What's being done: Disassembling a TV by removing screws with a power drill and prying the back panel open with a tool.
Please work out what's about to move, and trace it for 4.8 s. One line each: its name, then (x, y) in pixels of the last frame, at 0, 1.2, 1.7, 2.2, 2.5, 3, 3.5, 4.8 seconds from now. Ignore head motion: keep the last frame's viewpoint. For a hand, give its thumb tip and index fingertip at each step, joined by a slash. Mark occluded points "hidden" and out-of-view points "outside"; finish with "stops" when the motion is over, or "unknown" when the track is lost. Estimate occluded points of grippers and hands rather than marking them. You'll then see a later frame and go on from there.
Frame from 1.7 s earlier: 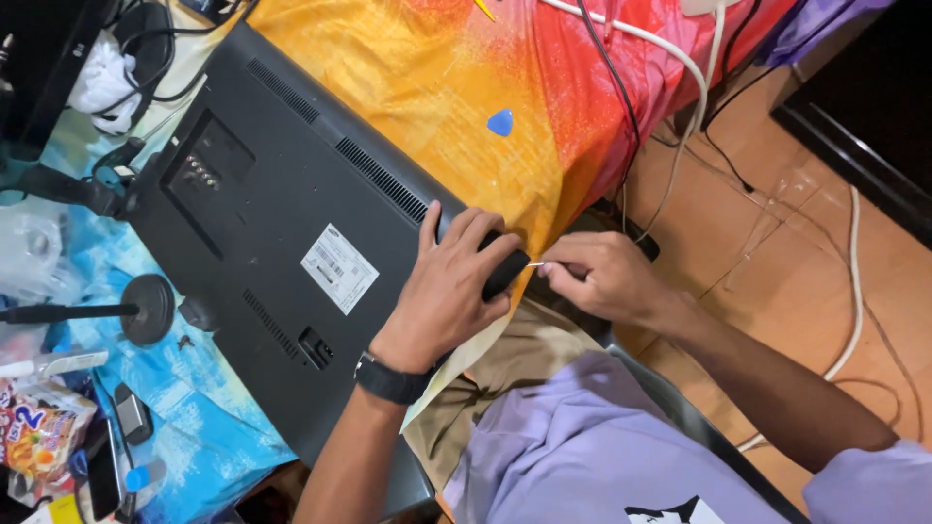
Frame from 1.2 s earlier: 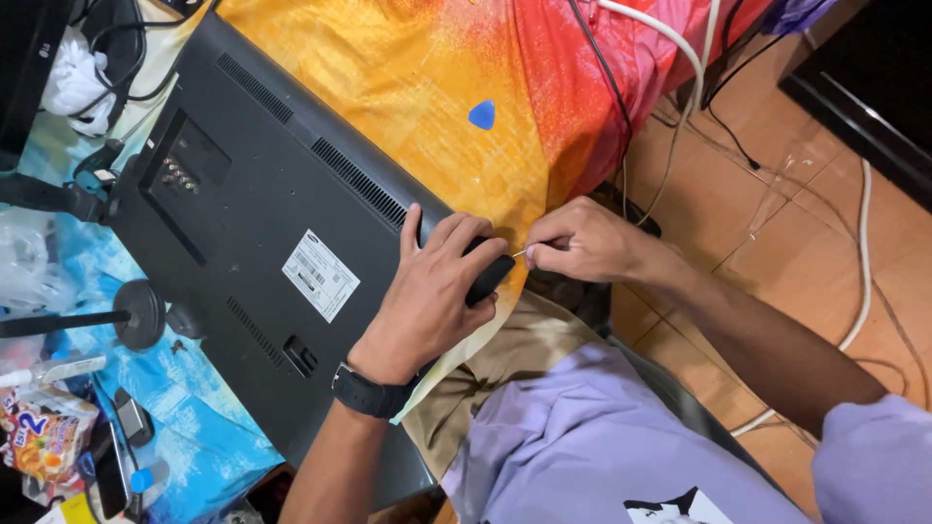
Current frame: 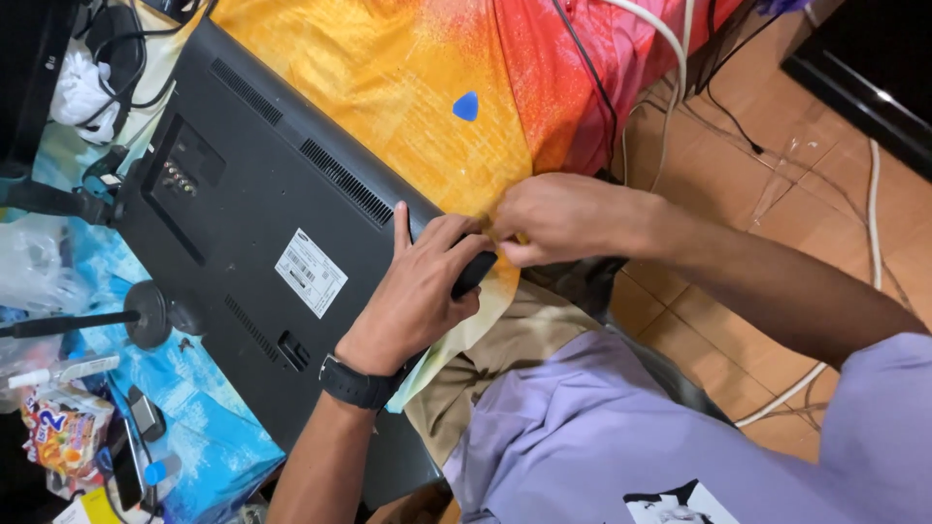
small black precision screwdriver: (502, 237) (519, 238) (525, 239) (530, 234) (513, 229) (489, 228) (498, 218) (487, 225)
left hand: (472, 295)/(489, 252) (480, 278)/(484, 253) (482, 272)/(482, 256) (480, 272)/(485, 262) (478, 273)/(483, 262) (477, 274)/(477, 265) (482, 272)/(480, 260) (483, 271)/(471, 246)
right hand: (499, 250)/(519, 245) (499, 247)/(498, 248) (503, 242)/(511, 247) (502, 237)/(497, 241) (497, 235)/(496, 237) (499, 231)/(475, 224) (493, 226)/(476, 215) (479, 234)/(474, 212)

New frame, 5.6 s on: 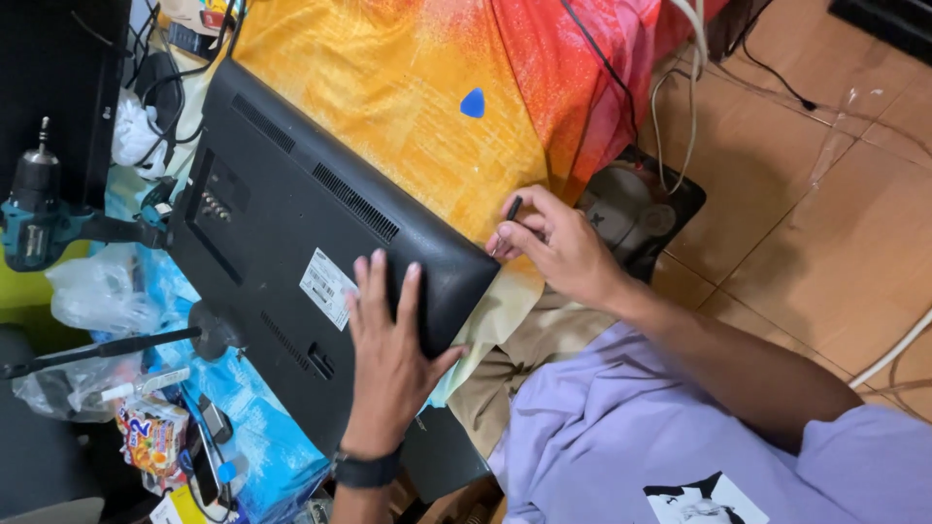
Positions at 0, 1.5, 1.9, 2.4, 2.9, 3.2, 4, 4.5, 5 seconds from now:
small black precision screwdriver: (508, 218) (512, 213) (519, 220) (514, 213) (518, 218) (517, 220) (492, 238) (519, 222) (532, 247)
left hand: (465, 348)/(415, 268) (383, 444)/(321, 449) (384, 445)/(318, 449) (385, 444)/(321, 449) stops
right hand: (501, 228)/(505, 222) (505, 221)/(509, 214) (509, 230)/(515, 221) (504, 225)/(507, 223) (510, 228)/(511, 226) (507, 227)/(511, 229) (484, 253)/(488, 245) (512, 226)/(516, 230) (518, 255)/(520, 252)

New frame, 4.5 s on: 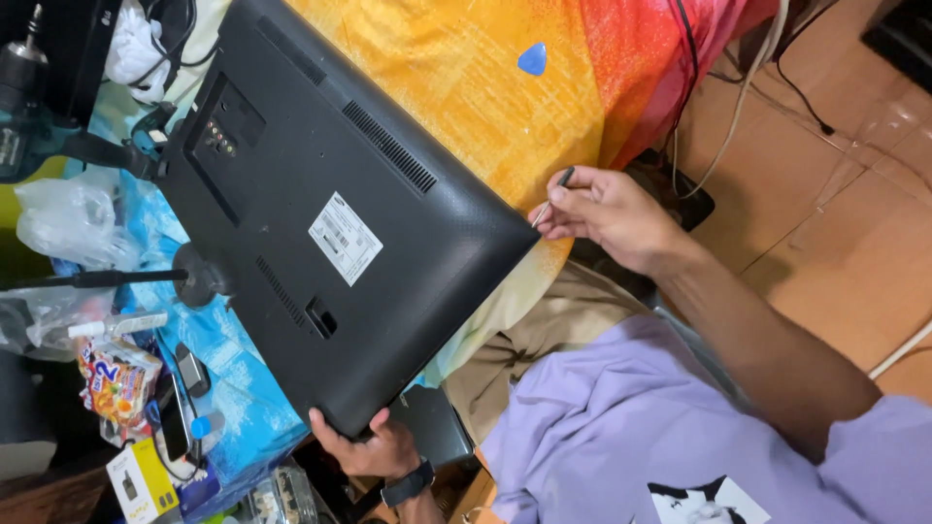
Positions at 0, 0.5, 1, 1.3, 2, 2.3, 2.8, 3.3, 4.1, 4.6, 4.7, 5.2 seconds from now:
black Samsung TV: (320, 215) (320, 214) (323, 215) (323, 212) (325, 218) (325, 217) (324, 219) (322, 221) (326, 207) (329, 195) (333, 185) (347, 166)
small black precision screwdriver: (558, 189) (572, 212) (578, 221) (567, 230) (531, 236) (526, 236) (528, 242) (521, 244) (552, 217) hidden hidden hidden
left hand: (384, 411)/(316, 412) (385, 411)/(314, 412) (387, 412)/(316, 412) (387, 410)/(317, 412) (387, 410)/(319, 413) (386, 405)/(321, 411) (388, 410)/(320, 413) (386, 410)/(321, 414) (406, 403)/(320, 405) (538, 249)/(532, 209) (542, 242)/(534, 207) (539, 227)/(537, 217)
right hand: (551, 192)/(552, 198) (558, 221)/(559, 219) (573, 224)/(582, 223) (562, 238)/(568, 234) (547, 242)/(543, 226) (547, 244)/(542, 228) (544, 245)/(574, 250) (546, 245)/(553, 238) (563, 229)/(547, 227) (554, 219)/(548, 221) (561, 210)/(561, 218) (536, 146)/(517, 141)

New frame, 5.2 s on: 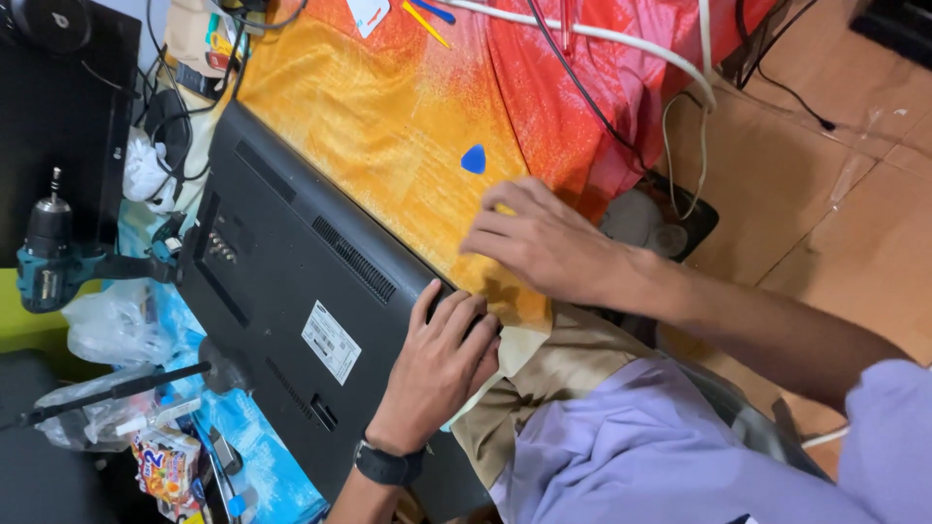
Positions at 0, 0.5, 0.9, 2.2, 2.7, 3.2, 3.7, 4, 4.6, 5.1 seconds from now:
black Samsung TV: (306, 313) (304, 310) (302, 308) hidden hidden (273, 292) (250, 324) (265, 306) (279, 287) (278, 286)
small black precision screwdriver: hidden (431, 254) (426, 225) (377, 56) stops
long screwdriver with yellow and black handle: hidden hidden hidden hidden outside (410, 52) (441, 137) (460, 168) (442, 149) (440, 155)
right hand: (483, 255)/(465, 252) (436, 254)/(437, 251) (437, 239)/(436, 239) outside outside (399, 56)/outside (434, 139)/(458, 100) (479, 161)/(464, 142) (457, 149)/(453, 138) (456, 145)/(451, 144)

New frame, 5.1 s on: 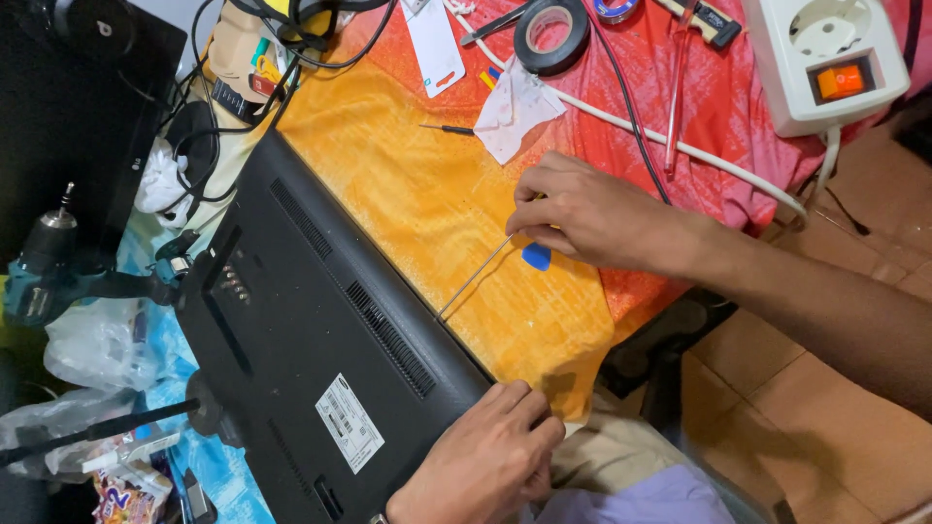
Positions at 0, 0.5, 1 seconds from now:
black Samsung TV: (317, 364) (310, 375) (292, 400)
right hand: (523, 236)/(517, 233) (501, 234)/(503, 227) (501, 247)/(525, 226)

